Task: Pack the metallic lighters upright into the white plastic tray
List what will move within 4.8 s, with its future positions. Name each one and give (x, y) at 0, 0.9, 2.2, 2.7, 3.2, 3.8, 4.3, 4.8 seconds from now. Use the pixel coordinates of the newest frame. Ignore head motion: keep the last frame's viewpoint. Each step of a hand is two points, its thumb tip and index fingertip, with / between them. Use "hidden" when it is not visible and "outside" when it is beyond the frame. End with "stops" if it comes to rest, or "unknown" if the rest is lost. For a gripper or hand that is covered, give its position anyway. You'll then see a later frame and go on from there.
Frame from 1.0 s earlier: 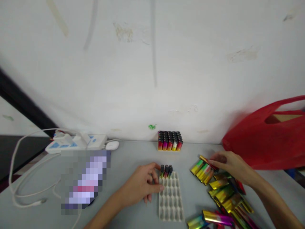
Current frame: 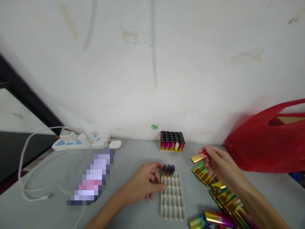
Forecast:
red and gold metallic lighter: (200, 157) (207, 161) (204, 165) (202, 164) (196, 172) (195, 167) (194, 170) (192, 172)
right hand: (205, 146)/(200, 154) (188, 161)/(192, 163) (189, 164)/(197, 170) (188, 160)/(189, 168) (188, 161)/(188, 165) (192, 155)/(197, 176) (188, 161)/(195, 179) (187, 162)/(194, 182)

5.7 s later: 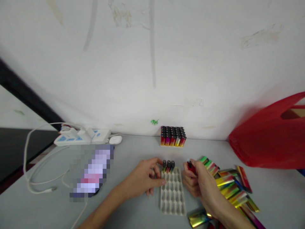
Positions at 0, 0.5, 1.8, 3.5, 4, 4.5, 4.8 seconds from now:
red and gold metallic lighter: (191, 168) (185, 167) (176, 168) stops
blue and gold metallic lighter: (198, 218) (198, 218) (198, 218) (198, 218) (198, 218) (197, 210) (192, 195)
magenta and gold metallic lighter: (217, 216) (217, 216) (217, 216) (217, 216) (225, 218) (233, 221) (229, 213)
right hand: (186, 159)/(193, 177) (185, 156)/(177, 161) (184, 156)/(187, 162) unknown

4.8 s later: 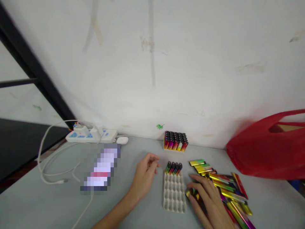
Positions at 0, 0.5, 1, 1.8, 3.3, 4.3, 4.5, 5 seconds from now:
blue and gold metallic lighter: (193, 194) (191, 191) (197, 192) (197, 160) (192, 170) (191, 172) stops
magenta and gold metallic lighter: (226, 210) (222, 200) (218, 188) stops
left hand: (158, 162)/(159, 161) (159, 164)/(161, 161) (159, 163)/(161, 162) (159, 163)/(157, 154) (165, 175)/(164, 160) stops
right hand: (191, 195)/(188, 188) (189, 195)/(188, 190) (198, 194)/(191, 186) (194, 159)/(192, 156) (192, 160)/(194, 181) (189, 163)/(192, 182) stops

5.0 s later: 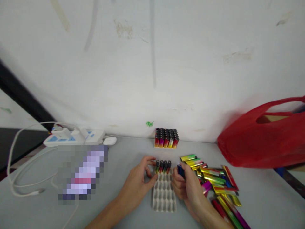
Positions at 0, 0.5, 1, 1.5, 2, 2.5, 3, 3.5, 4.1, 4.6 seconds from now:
blue and gold metallic lighter: (181, 171) (181, 164) (173, 164) stops
green and gold metallic lighter: (189, 158) (189, 158) (189, 158) (188, 158) (188, 158) (180, 162) (178, 161) (176, 160) (192, 164) (191, 161)
white plastic tray: (164, 191) (164, 191) (164, 191) (164, 191) (164, 191) (164, 191) (164, 191) (164, 192) (164, 188) (164, 185)
left hand: (156, 174)/(155, 161) (156, 174)/(156, 161) (156, 174)/(156, 161) (155, 175)/(156, 160) (155, 175)/(156, 161) (155, 175)/(156, 162) (155, 175)/(156, 162) (160, 197)/(157, 160) (160, 188)/(157, 159) (159, 185)/(155, 157)
right hand: (178, 162)/(181, 181) (183, 156)/(175, 159) (176, 162)/(173, 160) (184, 159)/(179, 155) (185, 162)/(190, 155) (178, 168)/(176, 161) (179, 170)/(175, 164) (179, 166)/(174, 154) (189, 152)/(188, 157) (190, 152)/(189, 169)

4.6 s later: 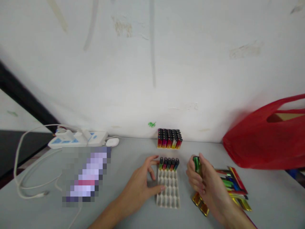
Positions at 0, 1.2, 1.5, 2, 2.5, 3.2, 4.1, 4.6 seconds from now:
green and gold metallic lighter: (197, 165) (189, 172) (189, 173) (189, 173) (188, 171) (165, 176) (162, 168) (161, 169)
right hand: (195, 153)/(194, 171) (186, 162)/(192, 184) (185, 163)/(191, 184) (184, 165)/(191, 185) (188, 160)/(183, 174) (170, 185)/(162, 173) (173, 177)/(167, 166) (191, 164)/(187, 159)

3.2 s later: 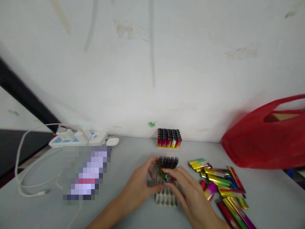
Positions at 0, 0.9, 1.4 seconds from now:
green and gold metallic lighter: (164, 176) (162, 168) (161, 169)
right hand: (169, 184)/(162, 172) (172, 176)/(167, 165) (190, 164)/(186, 159)

